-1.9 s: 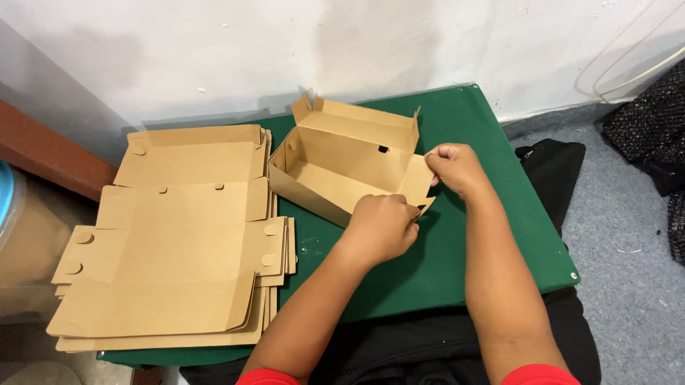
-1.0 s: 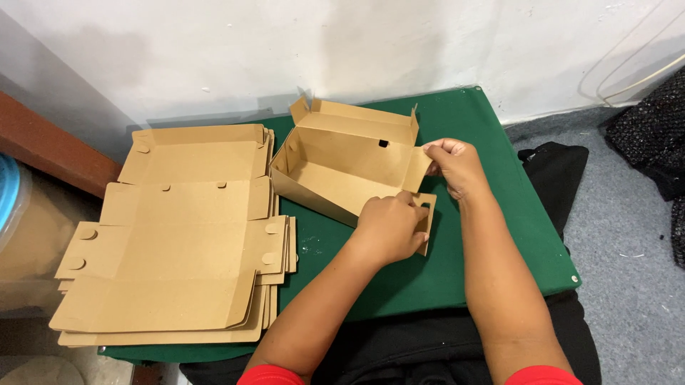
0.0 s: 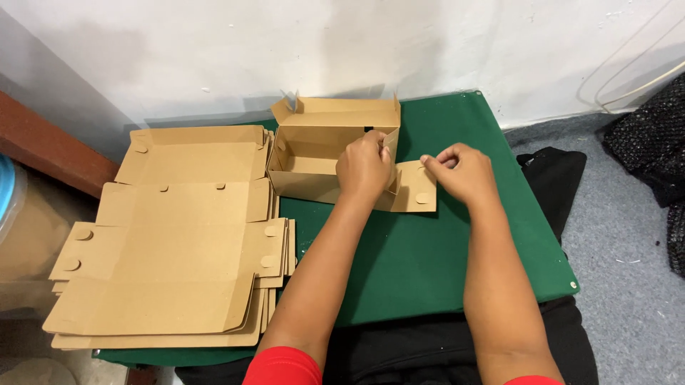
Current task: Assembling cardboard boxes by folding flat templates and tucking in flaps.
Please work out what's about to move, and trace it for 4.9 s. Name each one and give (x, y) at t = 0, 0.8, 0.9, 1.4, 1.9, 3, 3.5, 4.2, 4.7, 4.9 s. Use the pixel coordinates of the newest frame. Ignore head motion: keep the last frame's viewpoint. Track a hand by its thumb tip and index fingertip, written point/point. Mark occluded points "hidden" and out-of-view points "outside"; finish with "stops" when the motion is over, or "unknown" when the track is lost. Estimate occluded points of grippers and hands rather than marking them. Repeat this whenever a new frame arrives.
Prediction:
brown cardboard box with lid: (337, 156) (334, 116) (331, 112) (338, 144) (355, 145) (363, 125) (344, 125) stops
left hand: (384, 152)/(383, 144) (406, 147)/(389, 145) (396, 143)/(385, 132) (367, 143)/(371, 134) (410, 146)/(399, 122) (378, 137)/(376, 112) (400, 154)/(395, 147) (390, 157)/(391, 153) stops
right hand: (427, 163)/(440, 167) (425, 152)/(424, 151) (417, 155)/(420, 156) (408, 163)/(410, 162) (433, 147)/(431, 138) (441, 139)/(437, 138) (410, 158)/(413, 156) (410, 160)/(410, 163) (404, 158)/(409, 165) (404, 156)/(407, 164)

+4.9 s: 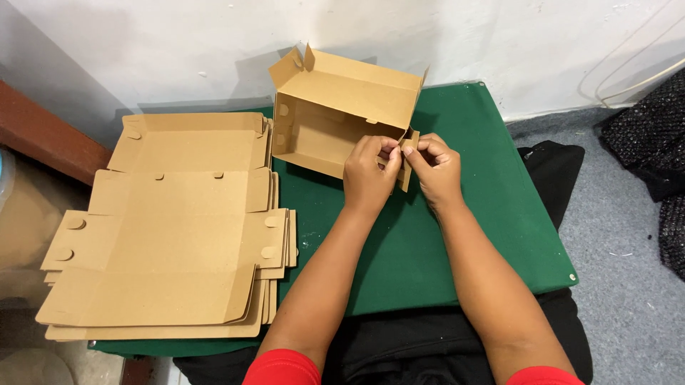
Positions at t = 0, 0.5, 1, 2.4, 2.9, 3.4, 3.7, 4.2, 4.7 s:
brown cardboard box with lid: (346, 114) (344, 113) (344, 113) (349, 113) (345, 113) (344, 114) (344, 115) (344, 113) (361, 116)
left hand: (393, 152)/(394, 148) (401, 149)/(401, 143) (405, 152)/(406, 143) (395, 165)/(389, 165) (396, 163)/(387, 165) (380, 156)/(386, 153) (391, 159)/(393, 157) (400, 160)/(396, 158) (417, 185)/(412, 169)
right hand: (405, 147)/(408, 155) (410, 146)/(408, 148) (412, 141)/(412, 141) (411, 170)/(416, 174) (405, 168)/(408, 172) (403, 171)/(402, 175) (398, 172)/(400, 172) (403, 157)/(402, 163) (417, 145)/(434, 114)

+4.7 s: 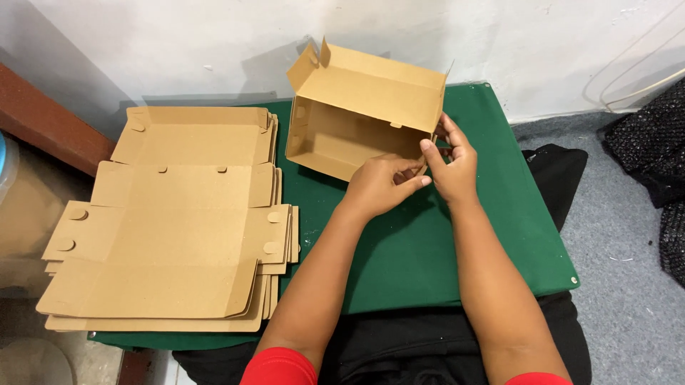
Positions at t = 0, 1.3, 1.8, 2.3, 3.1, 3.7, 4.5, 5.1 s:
brown cardboard box with lid: (366, 113) (376, 100) (372, 100) (378, 100) (384, 97) (385, 98) (383, 100) (377, 105)
left hand: (422, 183)/(417, 167) (382, 132)/(354, 110) (438, 172)/(382, 106) (411, 146)/(398, 135) (405, 142)/(403, 141) (411, 146)/(407, 149) (408, 147)/(407, 149) (358, 130)/(342, 106)
right hand: (422, 143)/(440, 113) (416, 146)/(445, 111) (399, 155)/(422, 119) (421, 147)/(419, 115) (421, 149)/(424, 146) (419, 143)/(421, 147) (413, 147)/(425, 135) (399, 154)/(418, 132)

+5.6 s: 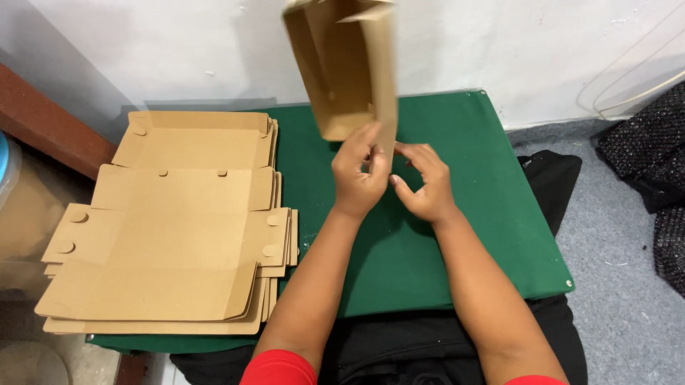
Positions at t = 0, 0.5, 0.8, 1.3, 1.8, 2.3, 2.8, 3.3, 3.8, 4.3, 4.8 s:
brown cardboard box with lid: (348, 73) (395, 98) (381, 102) (372, 109) (365, 120) (365, 124) (361, 124) (363, 109) (377, 104) (373, 108) (368, 115)
left hand: (379, 145)/(380, 120) (392, 181)/(405, 166) (402, 149)/(395, 134) (412, 161)/(410, 158) (422, 165)/(417, 170) (403, 175)/(399, 180) (403, 191)/(400, 194) (402, 166)/(402, 163) (409, 158)/(411, 152) (405, 156)/(406, 149) (404, 154)/(404, 148)
right hand: (392, 174)/(393, 147) (457, 133)/(476, 114) (426, 148)/(447, 114) (407, 174)/(420, 123) (421, 155)/(437, 140) (427, 165)/(428, 171) (420, 173)/(421, 172) (425, 157)/(429, 160) (429, 147)/(430, 152) (425, 148)/(424, 152) (425, 147)/(422, 154)

